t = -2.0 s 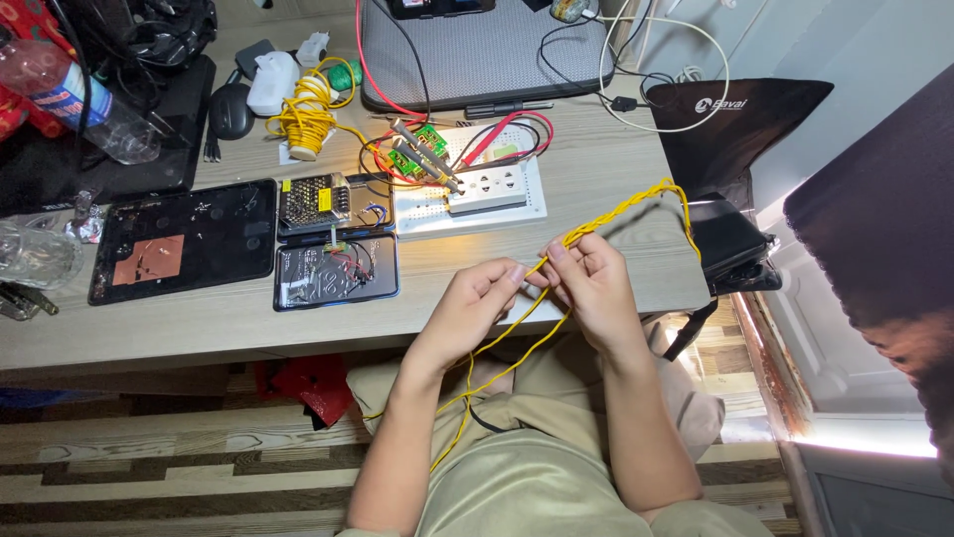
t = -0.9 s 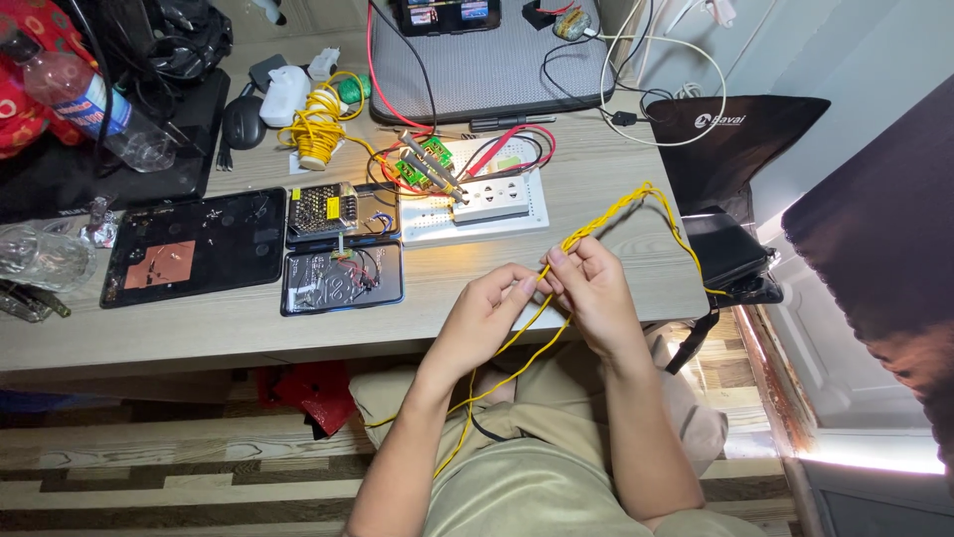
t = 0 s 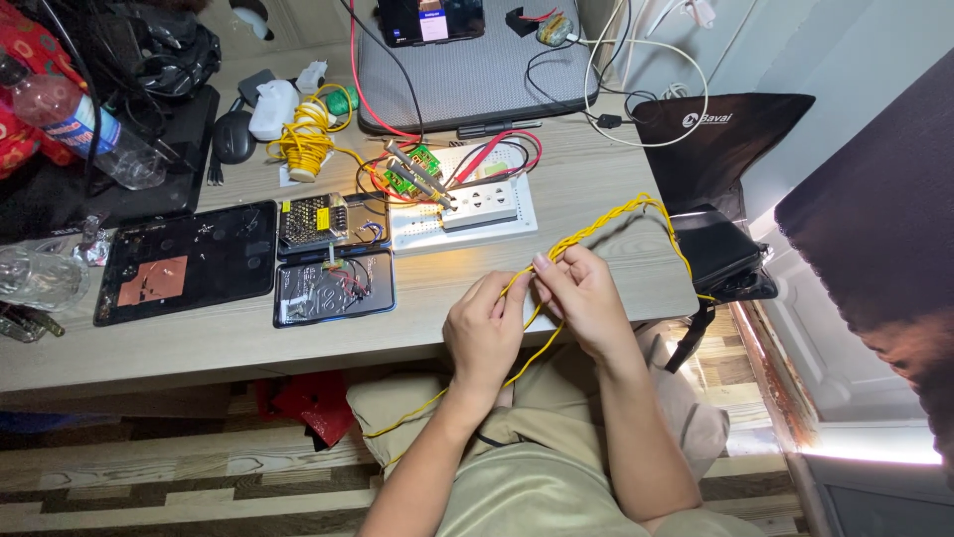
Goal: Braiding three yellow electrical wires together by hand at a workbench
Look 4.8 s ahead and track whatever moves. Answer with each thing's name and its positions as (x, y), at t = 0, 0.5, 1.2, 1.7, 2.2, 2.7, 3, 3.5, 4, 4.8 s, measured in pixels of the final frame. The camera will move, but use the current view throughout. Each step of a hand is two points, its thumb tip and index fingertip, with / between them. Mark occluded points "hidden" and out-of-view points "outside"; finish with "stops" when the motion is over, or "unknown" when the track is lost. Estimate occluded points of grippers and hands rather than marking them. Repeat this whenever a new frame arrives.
three partly braided yellow wires: (549, 257) (536, 261) (547, 261) (546, 257) (559, 246) (549, 246) (541, 248) (543, 248) (534, 248) (516, 242)
left hand: (524, 277)/(524, 285) (509, 278)/(509, 308) (520, 277)/(517, 310) (368, 429)/(363, 457) unknown
right hand: (538, 255)/(540, 273) (532, 259)/(534, 275) (535, 263)/(536, 276) (540, 253)/(548, 274) (556, 239)/(540, 253) (554, 246)/(537, 251) (544, 254)/(530, 252) (542, 274)/(528, 243) (527, 266)/(522, 240) (518, 251)/(510, 236)

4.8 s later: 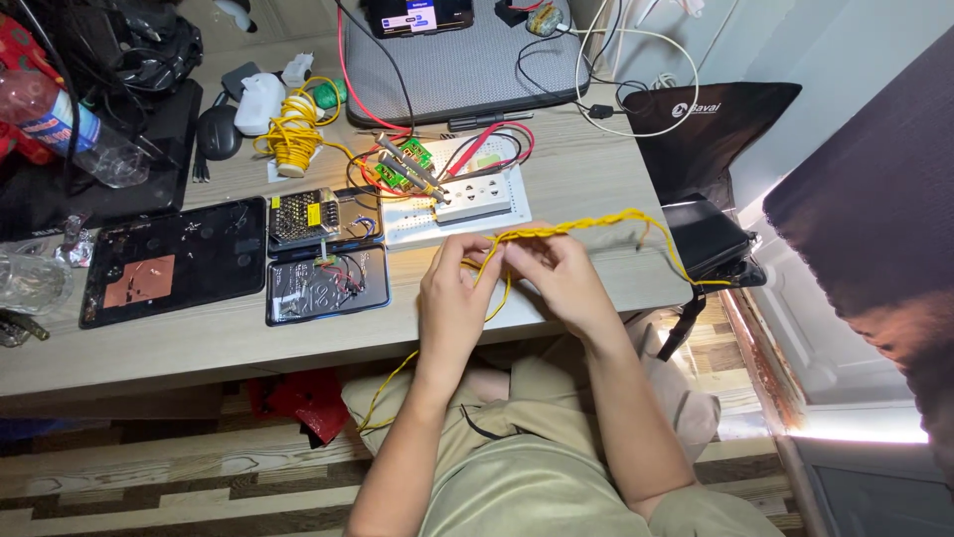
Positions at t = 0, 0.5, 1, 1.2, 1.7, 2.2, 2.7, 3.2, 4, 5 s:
three partly braided yellow wires: (507, 236) (532, 229) (528, 235) (529, 234) (538, 230) (539, 236) (534, 242) (539, 237) (531, 238) (540, 235)
left hand: (499, 255)/(487, 245) (503, 254)/(492, 248) (492, 245)/(485, 247) (491, 247)/(485, 248) (499, 251)/(506, 240) (507, 263)/(512, 253) (506, 268)/(513, 254) (502, 270)/(511, 253) (498, 258)/(498, 237) (484, 254)/(491, 271)
right hand: (509, 245)/(500, 229) (528, 228)/(522, 250) (511, 232)/(502, 263) (517, 233)/(505, 260) (527, 229)/(512, 255) (523, 231)/(522, 265) (519, 236)/(523, 271) (523, 231)/(528, 264) (517, 237)/(521, 271) (525, 232)/(524, 269)

